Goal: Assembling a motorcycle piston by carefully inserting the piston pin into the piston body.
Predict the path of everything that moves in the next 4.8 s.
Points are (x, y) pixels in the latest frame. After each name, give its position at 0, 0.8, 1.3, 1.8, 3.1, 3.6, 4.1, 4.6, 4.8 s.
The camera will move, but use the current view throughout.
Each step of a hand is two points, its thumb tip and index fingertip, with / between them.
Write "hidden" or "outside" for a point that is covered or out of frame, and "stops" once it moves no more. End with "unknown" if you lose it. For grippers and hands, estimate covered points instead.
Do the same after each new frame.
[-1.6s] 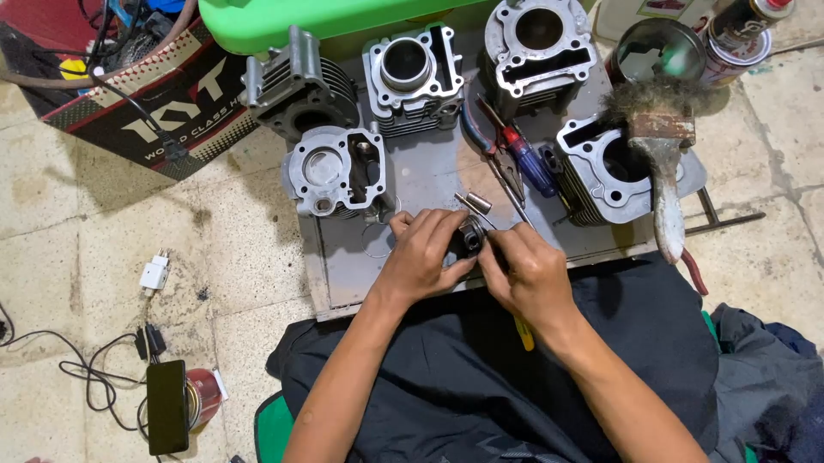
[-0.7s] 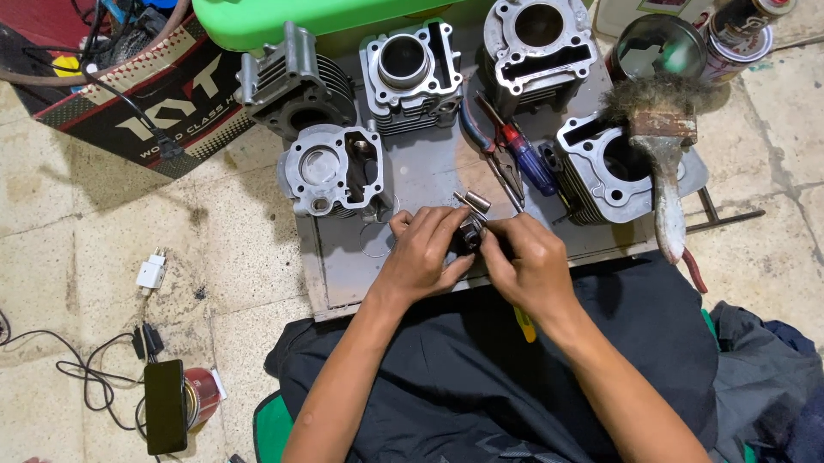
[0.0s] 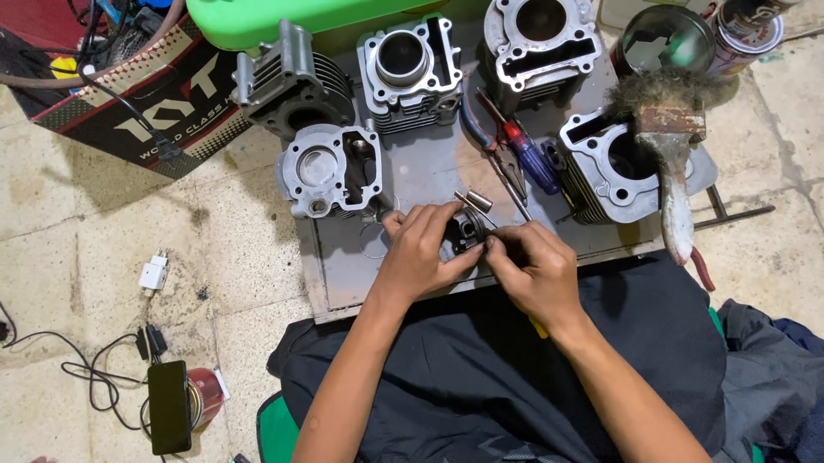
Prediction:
left hand: (484, 249)/(462, 204) (483, 254)/(464, 207) (478, 251)/(458, 205) (476, 259)/(465, 208) (474, 256)/(465, 212) (474, 254)/(468, 211) (472, 250)/(466, 217) stops

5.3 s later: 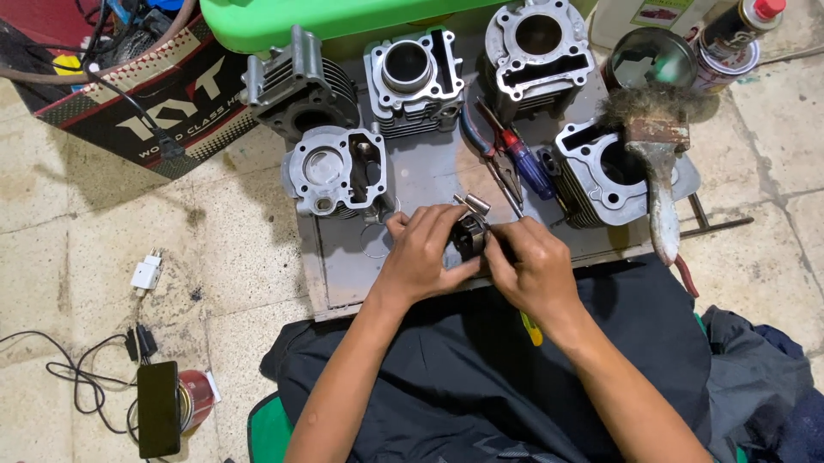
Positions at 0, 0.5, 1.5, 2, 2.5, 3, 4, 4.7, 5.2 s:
left hand: (486, 264)/(466, 210) (478, 265)/(462, 218) (467, 262)/(473, 217) (482, 261)/(464, 217) (475, 259)/(466, 211) (472, 258)/(474, 215) (475, 251)/(464, 213) stops

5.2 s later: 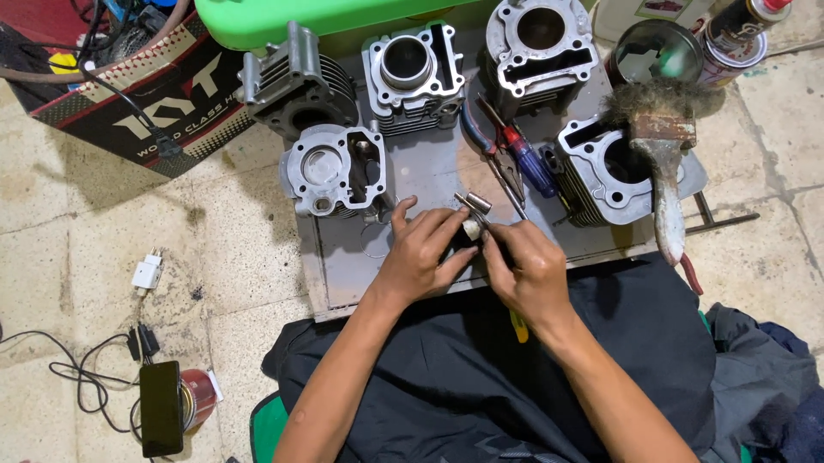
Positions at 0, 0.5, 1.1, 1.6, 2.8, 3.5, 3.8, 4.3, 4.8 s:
small metal piston: (469, 231) (475, 239) (471, 233) (463, 232) (446, 238) (450, 228) (452, 205) (454, 212) (453, 233)
yellow utility knife: (506, 286) (530, 289) hidden hidden (539, 243) stops
worn paintbrush: (663, 156) (663, 156) (663, 156) (663, 156) (531, 242) (588, 169) (553, 243) (567, 235) (567, 257)
left hand: (478, 251)/(468, 214) (476, 252)/(478, 220) (466, 238)/(471, 213) (475, 243)/(460, 211) (467, 243)/(455, 211) (463, 246)/(446, 205) (471, 233)/(446, 188) (452, 230)/(445, 198) (438, 252)/(451, 196)
right hand: (487, 235)/(486, 232) (488, 224)/(490, 225) (514, 210)/(512, 197) (499, 224)/(492, 197) (521, 261)/(496, 230) (556, 177)/(565, 150) (531, 251)/(537, 221) (538, 236)/(544, 215) (548, 270)/(531, 247)

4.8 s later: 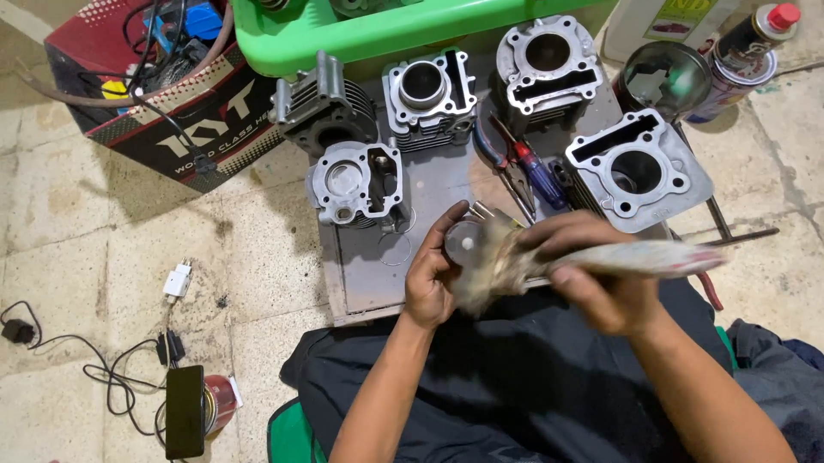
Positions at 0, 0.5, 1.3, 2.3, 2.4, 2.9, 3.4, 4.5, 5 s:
worn paintbrush: (573, 260) (659, 167) (679, 177) stops
left hand: (451, 259)/(464, 206) (452, 260)/(461, 208) (490, 264)/(474, 220) (484, 262)/(454, 211) (483, 260)/(456, 215) (478, 262)/(458, 217) (481, 262)/(460, 220) stops
right hand: (555, 272)/(539, 251) (650, 173)/(671, 144) (739, 187)/(716, 172) (530, 238)/(515, 216) (506, 249)/(502, 225) (501, 233)/(482, 219) (502, 234)/(491, 225) (503, 264)/(490, 246) (499, 246)/(489, 229)

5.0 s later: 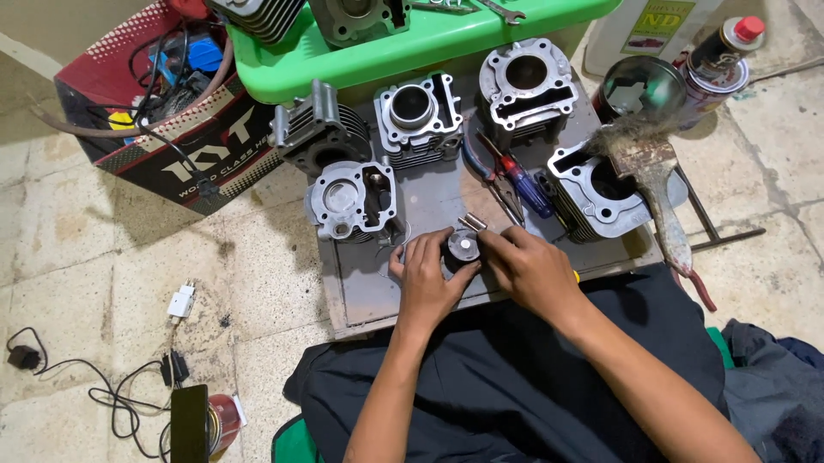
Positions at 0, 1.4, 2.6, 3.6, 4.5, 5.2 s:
yellow utility knife: (527, 257) hidden (531, 275) (534, 266) (531, 250) (534, 268)
right hand: (490, 254)/(479, 239) (497, 261)/(483, 241) (492, 278)/(479, 262) (494, 264)/(483, 247) (491, 248)/(479, 237) (494, 265)/(483, 253)

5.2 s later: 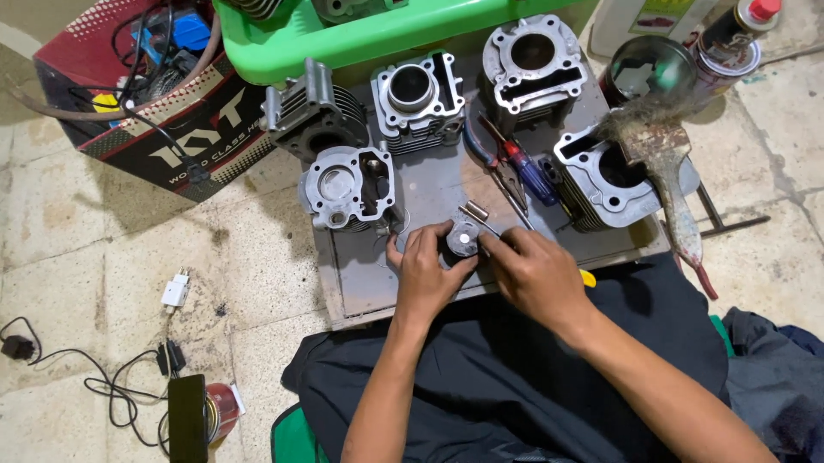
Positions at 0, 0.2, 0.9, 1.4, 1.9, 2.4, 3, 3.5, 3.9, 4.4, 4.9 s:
right hand: (496, 255)/(484, 242) (495, 256)/(481, 242) (493, 236)/(484, 221) (494, 241)/(489, 230) (495, 233)/(488, 226) (496, 243)/(488, 231) (496, 246)/(489, 235) (492, 236)/(484, 226) (491, 241)/(486, 230) (498, 250)/(489, 235) (498, 244)/(491, 230)

